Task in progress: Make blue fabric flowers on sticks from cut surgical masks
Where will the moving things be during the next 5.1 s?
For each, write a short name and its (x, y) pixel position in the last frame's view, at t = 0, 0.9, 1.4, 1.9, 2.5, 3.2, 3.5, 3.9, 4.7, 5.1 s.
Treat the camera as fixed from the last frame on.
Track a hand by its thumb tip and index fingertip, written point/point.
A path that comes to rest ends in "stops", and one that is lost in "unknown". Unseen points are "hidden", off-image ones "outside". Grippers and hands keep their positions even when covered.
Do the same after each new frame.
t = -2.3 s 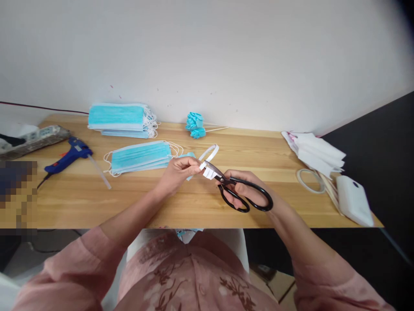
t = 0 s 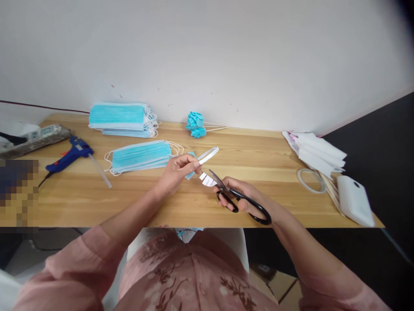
black-handled scissors: (234, 195) (235, 192) (235, 191) (233, 189) (231, 188) stops
right hand: (235, 204)/(215, 193) (231, 194)/(219, 192) (234, 195)/(219, 192) (232, 192)/(217, 189) (228, 190)/(215, 187) stops

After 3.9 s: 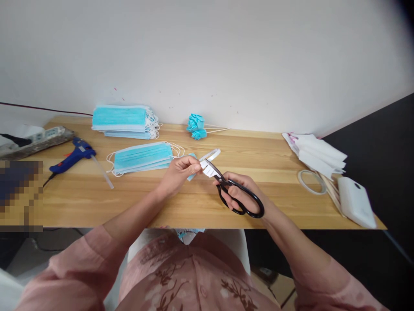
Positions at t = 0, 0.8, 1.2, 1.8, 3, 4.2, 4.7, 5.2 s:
black-handled scissors: (232, 188) (231, 190) (230, 189) (230, 190) (232, 204) (233, 194) (233, 193) (229, 191)
left hand: (202, 165)/(198, 171) (202, 165)/(198, 171) (202, 165)/(198, 171) (202, 166)/(198, 170) (202, 163)/(198, 170) (198, 163)/(195, 171) (196, 161)/(195, 164) (198, 164)/(200, 167)
right hand: (226, 188)/(214, 186) (231, 188)/(213, 188) (228, 187)/(212, 188) (226, 188)/(212, 189) (232, 221)/(212, 204) (231, 196)/(216, 194) (231, 195)/(216, 192) (226, 191)/(212, 191)

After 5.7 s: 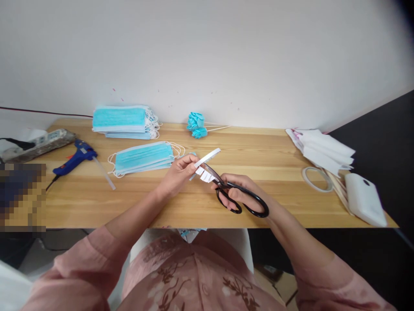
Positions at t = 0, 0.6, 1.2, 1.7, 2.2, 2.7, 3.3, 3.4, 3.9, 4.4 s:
black-handled scissors: (231, 190) (232, 191) (232, 191) (236, 191) (244, 169) (241, 163) (256, 163) (254, 163) (245, 180) (236, 181)
left hand: (198, 164)/(200, 167) (197, 163)/(200, 166) (194, 160)/(199, 166) (192, 156)/(202, 166) (196, 157)/(202, 160) (196, 155)/(201, 162) (197, 156)/(202, 163) (197, 156)/(202, 163) (196, 156)/(203, 164) (199, 160)/(204, 167)
right hand: (228, 191)/(214, 190) (229, 192)/(215, 191) (228, 191)/(215, 190) (234, 191)/(217, 190) (231, 174)/(233, 155) (237, 163)/(238, 147) (263, 156)/(240, 154) (264, 155)/(239, 155) (247, 176)/(233, 180) (238, 179)/(221, 182)

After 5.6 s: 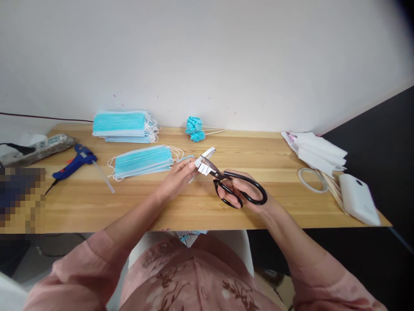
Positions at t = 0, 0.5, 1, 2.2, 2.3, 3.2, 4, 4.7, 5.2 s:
black-handled scissors: (231, 182) (231, 184) (230, 184) (231, 187) (224, 194) (284, 185) (238, 185) (245, 193) (258, 182)
thin roll of white tape: (206, 155) (205, 156) (205, 155) (206, 156) (205, 156) hidden (230, 152) stops
right hand: (232, 179)/(219, 186) (230, 180)/(220, 188) (228, 181)/(218, 187) (226, 186)/(218, 192) (219, 195)/(214, 197) (289, 176)/(276, 185) (257, 193)/(247, 185) (234, 179)/(228, 176) (187, 174)/(189, 171)

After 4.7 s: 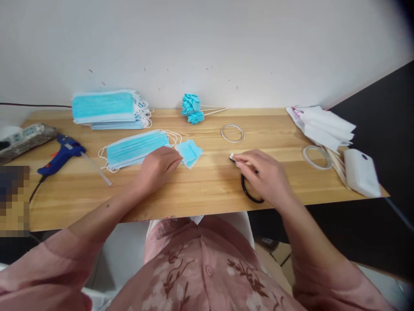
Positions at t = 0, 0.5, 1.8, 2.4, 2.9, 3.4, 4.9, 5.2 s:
black-handled scissors: (249, 175) (265, 164) stops
blue square of mask fabric: (189, 152) (187, 148) (199, 156) (195, 151) (188, 143) (193, 138) (194, 146) (196, 148)
left hand: (180, 159)/(183, 161) (178, 162)/(185, 160) (205, 152)/(200, 156) (202, 151)/(198, 152) (195, 143)/(194, 143) (197, 143)/(197, 140) (199, 147)/(195, 154) (200, 150)/(194, 160)
right hand: (239, 162)/(232, 159) (188, 160)/(189, 157) (237, 164)/(232, 163) (202, 137)/(202, 140) (202, 150)/(196, 149) (204, 142)/(204, 145) (202, 140)/(199, 143) (203, 139)/(205, 147)

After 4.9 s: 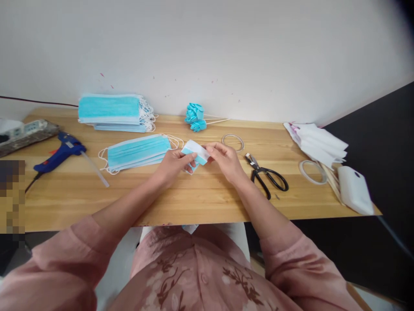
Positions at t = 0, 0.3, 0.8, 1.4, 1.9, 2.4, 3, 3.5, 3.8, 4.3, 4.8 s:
blue hot glue gun: (65, 148) (65, 148) (65, 148) (65, 148) (65, 148) (65, 148) (57, 153) outside outside (61, 149) (59, 151)
blue square of mask fabric: (196, 153) (198, 155) (204, 165) (191, 149) (192, 148) (199, 150) stops
left hand: (201, 154)/(196, 161) (202, 157)/(196, 167) (204, 167)/(196, 176) (197, 149)/(195, 154) (195, 151)/(194, 158) (114, 137)/(118, 135) (54, 164)/(49, 157) outside/(6, 152) outside/(15, 150) (51, 160)/(54, 153) (63, 153)/(72, 137)
right hand: (205, 148)/(201, 150) (206, 147)/(207, 155) (202, 153)/(201, 157) (209, 152)/(200, 146) (200, 157)/(196, 159) (208, 150)/(205, 151) (207, 151)/(203, 151) (207, 151)/(204, 150) (207, 151)/(204, 151) (206, 151)/(203, 151) (209, 149)/(206, 149)

